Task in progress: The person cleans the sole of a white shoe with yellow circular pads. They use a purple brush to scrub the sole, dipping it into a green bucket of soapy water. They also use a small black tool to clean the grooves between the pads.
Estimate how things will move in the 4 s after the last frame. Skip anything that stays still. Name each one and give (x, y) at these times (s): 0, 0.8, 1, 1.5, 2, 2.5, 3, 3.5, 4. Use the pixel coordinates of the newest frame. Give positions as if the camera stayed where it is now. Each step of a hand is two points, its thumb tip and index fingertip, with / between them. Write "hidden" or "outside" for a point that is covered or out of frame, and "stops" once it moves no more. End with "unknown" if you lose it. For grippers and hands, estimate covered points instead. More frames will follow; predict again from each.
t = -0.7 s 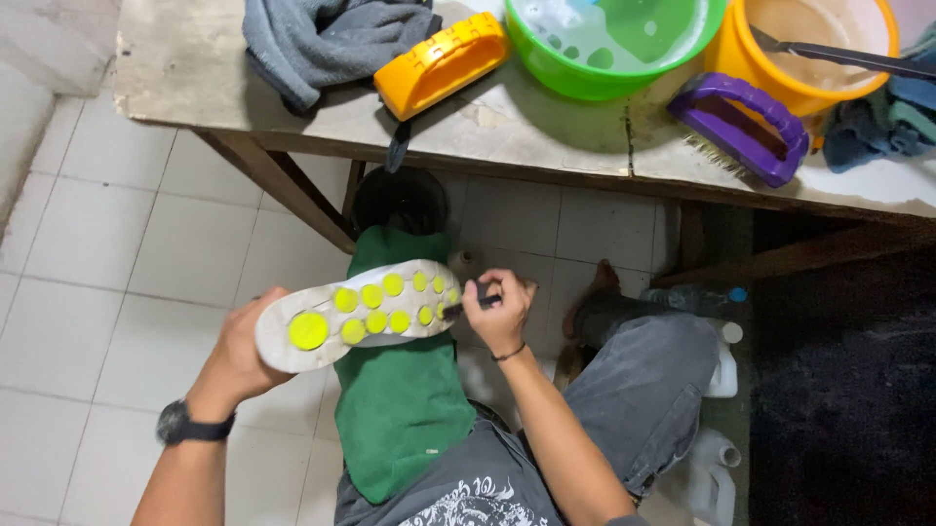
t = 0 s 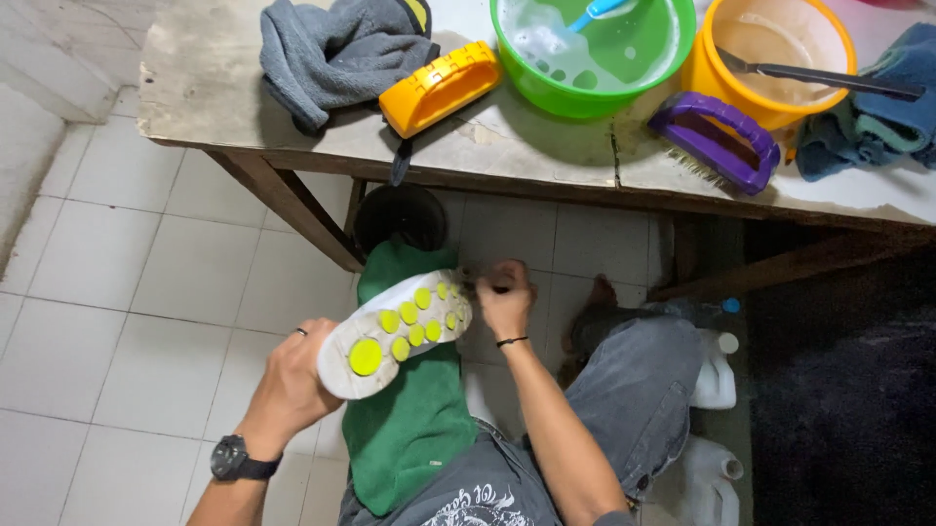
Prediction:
white shoe with yellow sole pads: (396, 330) (419, 334) (420, 333) (418, 328) (419, 327) (424, 333) (421, 320) (413, 313) (412, 309)
small black cleaning tool: (484, 285) (487, 271) (492, 278) (486, 296) (466, 320) (480, 306) (503, 302) (474, 289) (474, 295)
left hand: (349, 371)/(341, 347) (386, 375)/(365, 353) (385, 371)/(368, 348) (379, 370)/(362, 349) (396, 370)/(375, 348) (394, 364)/(383, 344) (390, 359)/(374, 331) (396, 342)/(390, 303) (397, 346)/(383, 289)
right hand: (485, 278)/(496, 271) (481, 263)/(492, 263) (496, 271)/(509, 265) (485, 284)/(492, 280) (456, 299)/(464, 300) (472, 284)/(485, 278) (495, 285)/(509, 280) (463, 276)/(468, 268) (464, 282)/(468, 282)

